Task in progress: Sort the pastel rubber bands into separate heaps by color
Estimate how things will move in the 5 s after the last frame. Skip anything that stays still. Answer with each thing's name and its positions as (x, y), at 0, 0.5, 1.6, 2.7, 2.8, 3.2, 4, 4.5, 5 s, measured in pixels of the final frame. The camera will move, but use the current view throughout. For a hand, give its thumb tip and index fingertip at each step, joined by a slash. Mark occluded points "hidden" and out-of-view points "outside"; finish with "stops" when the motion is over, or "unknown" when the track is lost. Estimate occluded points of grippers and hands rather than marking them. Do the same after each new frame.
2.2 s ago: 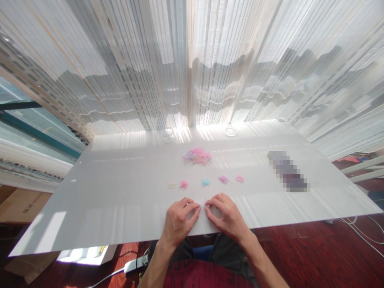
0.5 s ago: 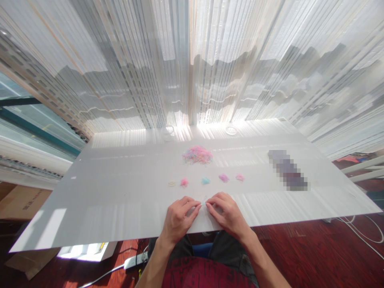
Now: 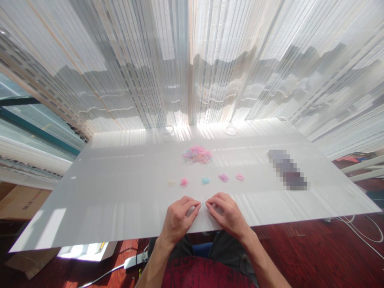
light blue rubber band: (203, 204) (203, 205) (202, 206) (198, 200) (200, 195) (203, 178) hidden hidden hidden
left hand: (199, 206)/(201, 205) (199, 207)/(202, 207) (198, 207)/(201, 209) (196, 201)/(198, 203) (197, 196)/(199, 197) (200, 180)/(201, 180) (196, 201)/(198, 199) (198, 205)/(200, 205) (200, 205)/(203, 205)
right hand: (209, 204)/(206, 206) (208, 207)/(204, 203) (208, 206)/(206, 208) (212, 199)/(209, 202) (215, 197)/(212, 199) (221, 194)/(218, 196) (213, 198)/(210, 200) (208, 204)/(206, 204) (208, 204)/(205, 202)

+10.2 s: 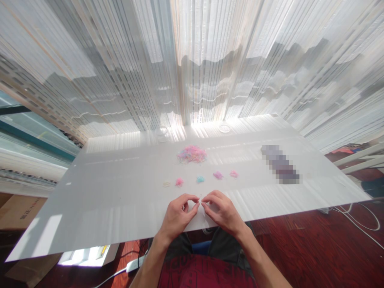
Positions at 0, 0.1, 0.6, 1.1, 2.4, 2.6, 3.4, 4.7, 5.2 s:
light blue rubber band: (200, 201) (200, 201) (199, 201) (201, 200) (198, 199) (198, 199) (197, 180) (199, 177) (199, 177)
left hand: (197, 204)/(199, 202) (197, 204)/(199, 202) (197, 204)/(199, 202) (198, 204)/(200, 201) (196, 203)/(197, 200) (196, 203)/(197, 200) (194, 184)/(195, 181) (196, 179)/(198, 177) (195, 180)/(197, 177)

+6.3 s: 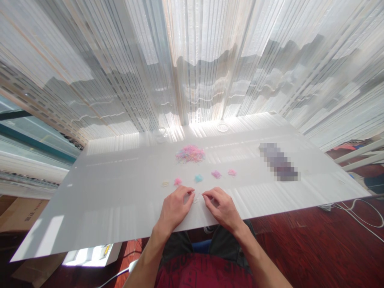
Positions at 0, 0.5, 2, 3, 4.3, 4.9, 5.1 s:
left hand: (192, 194)/(194, 192) (193, 202)/(194, 204) stops
right hand: (205, 196)/(202, 198) (206, 197)/(201, 198) (202, 201)/(200, 203) stops

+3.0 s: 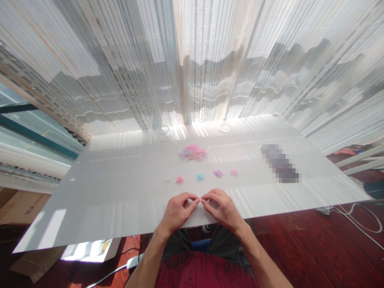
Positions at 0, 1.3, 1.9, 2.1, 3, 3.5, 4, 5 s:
pale yellow rubber band: (200, 198) (200, 197) (200, 197) (200, 198) (181, 186) (167, 182) hidden hidden
left hand: (197, 201)/(199, 202) (197, 199)/(198, 202) (196, 200)/(198, 202) (196, 199)/(198, 201) (179, 189)/(180, 190) (164, 184)/(165, 183) (167, 183)/(166, 178) (190, 198)/(190, 194)
right hand: (203, 200)/(202, 201) (205, 200)/(204, 202) (205, 200)/(203, 201) (205, 200)/(204, 201) (205, 198)/(203, 199) (205, 198)/(204, 201) (206, 198)/(204, 201) (209, 194)/(205, 195)

